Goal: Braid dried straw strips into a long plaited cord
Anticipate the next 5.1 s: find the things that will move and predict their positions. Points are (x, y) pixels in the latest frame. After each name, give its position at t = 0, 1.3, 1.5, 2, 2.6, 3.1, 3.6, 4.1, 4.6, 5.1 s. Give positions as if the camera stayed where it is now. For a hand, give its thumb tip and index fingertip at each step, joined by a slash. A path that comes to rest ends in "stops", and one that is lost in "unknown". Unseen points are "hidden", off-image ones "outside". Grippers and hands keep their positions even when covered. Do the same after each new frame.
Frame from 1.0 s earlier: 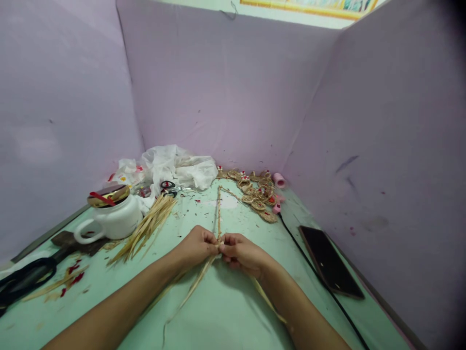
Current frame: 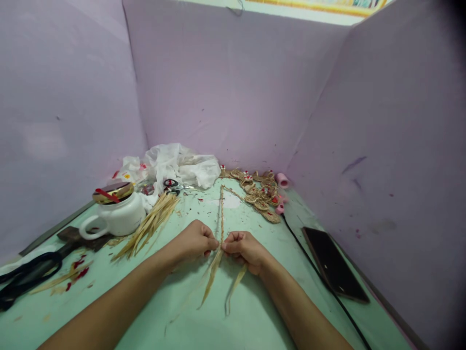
left hand: (217, 246)/(213, 254) (222, 253)/(223, 254) (223, 250)/(221, 258) (220, 253)/(220, 258) (224, 251)/(220, 253) (218, 256)/(216, 261) (221, 270)/(222, 274) (224, 254)/(220, 260) (221, 259)/(216, 260) (222, 254)/(220, 256)
right hand: (221, 247)/(228, 246) (224, 252)/(224, 250) (227, 255)/(226, 252) (225, 262)/(223, 267) (224, 242)/(225, 247) (223, 249)/(227, 253) (222, 251)/(223, 252) (223, 256)/(224, 253) (227, 262)/(226, 269) (227, 242)/(231, 252)

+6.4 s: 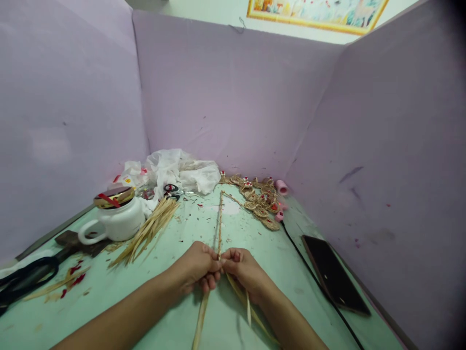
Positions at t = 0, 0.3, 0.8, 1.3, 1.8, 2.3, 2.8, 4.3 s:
braided straw cord: (220, 231) (220, 232) (221, 234) (222, 233) (220, 234) (221, 235) (221, 236) (231, 228)
left hand: (224, 265)/(221, 272) (216, 270)/(214, 273) (220, 268)/(216, 271) (216, 268)/(215, 273) (219, 290)/(220, 291) (221, 271)/(218, 278) (219, 275)/(216, 282) unknown
right hand: (218, 265)/(222, 267) (224, 269)/(222, 271) (222, 278)/(223, 284) (221, 269)/(226, 272) (221, 269)/(223, 269) (218, 273)/(220, 271) (220, 285)/(219, 292) (221, 192)/(224, 198)

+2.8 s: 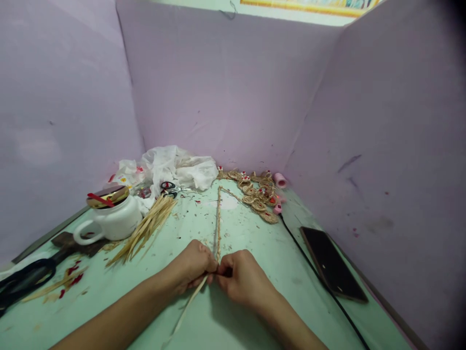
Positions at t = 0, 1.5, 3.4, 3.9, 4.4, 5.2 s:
braided straw cord: (218, 230) (230, 222) (266, 219) (236, 201) (200, 180) (219, 192)
right hand: (218, 278)/(217, 285) (219, 187)/(223, 193) (275, 155)/(276, 157) (240, 168)/(238, 171) (208, 190)/(209, 193) (226, 182)/(225, 183)

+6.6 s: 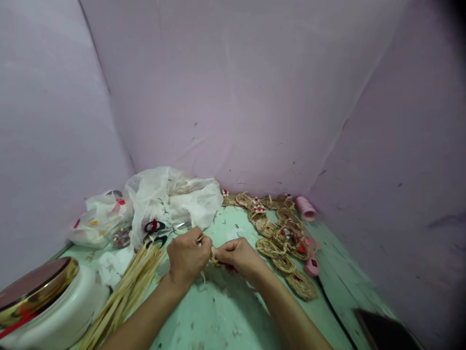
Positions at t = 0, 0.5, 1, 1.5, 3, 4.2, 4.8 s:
braided straw cord: (215, 257) (223, 244) (226, 227) stops
left hand: (200, 239)/(200, 245) (211, 248)/(210, 256) (219, 230)/(220, 235) (223, 230)/(219, 233) (223, 237)/(222, 240) (228, 237)/(226, 246) (221, 235)/(219, 242)
right hand: (212, 253)/(218, 262) (228, 245)/(229, 247) (228, 222)/(226, 224) (226, 221)/(226, 227) (233, 230)/(226, 221) (235, 236)/(232, 239) (238, 237)/(235, 239)

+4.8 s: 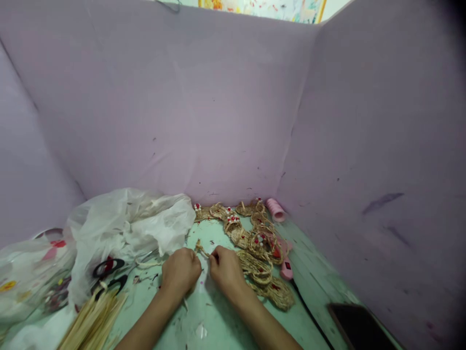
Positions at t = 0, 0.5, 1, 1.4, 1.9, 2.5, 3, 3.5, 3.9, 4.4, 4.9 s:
braided straw cord: (200, 247) (200, 244) (197, 256) (196, 258) (197, 256) (198, 257) (199, 257) (198, 254) stops
left hand: (194, 258)/(193, 267) (194, 260)/(186, 268) (202, 259)/(190, 268) (198, 266)/(191, 272) (198, 265)/(190, 269) (195, 268)/(191, 269) (198, 269)/(195, 273) (196, 266)/(191, 274) (196, 267)/(190, 272) (200, 266)/(194, 271) (202, 262)/(196, 270)
right hand: (213, 256)/(211, 259) (211, 243)/(208, 243) (198, 269)/(194, 264) (199, 270)/(196, 266) (197, 264)/(197, 265) (200, 267)/(200, 268) (204, 269)/(204, 268) (204, 275)/(199, 279) (205, 289)/(195, 293) (224, 284)/(233, 277) (199, 261)/(198, 260)

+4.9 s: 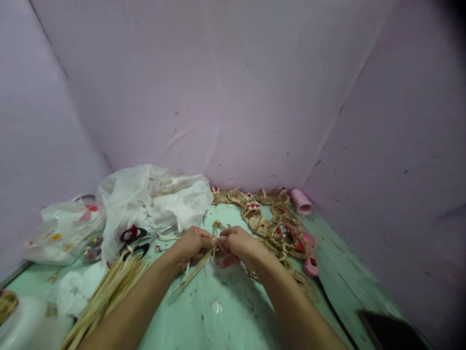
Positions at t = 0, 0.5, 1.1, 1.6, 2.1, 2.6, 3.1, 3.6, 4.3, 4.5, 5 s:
left hand: (220, 243)/(214, 249) (212, 249)/(202, 251) (222, 249)/(217, 253) (216, 249)/(215, 252) unknown
right hand: (217, 241)/(216, 240) (218, 246)/(226, 247) (219, 246)/(221, 248) (221, 251)/(218, 252) (218, 260)/(217, 263) (213, 249)/(213, 254) (216, 248)/(215, 248) (218, 250)/(216, 249) (221, 253)/(217, 254) (223, 255)/(221, 255) (220, 246)/(219, 251)

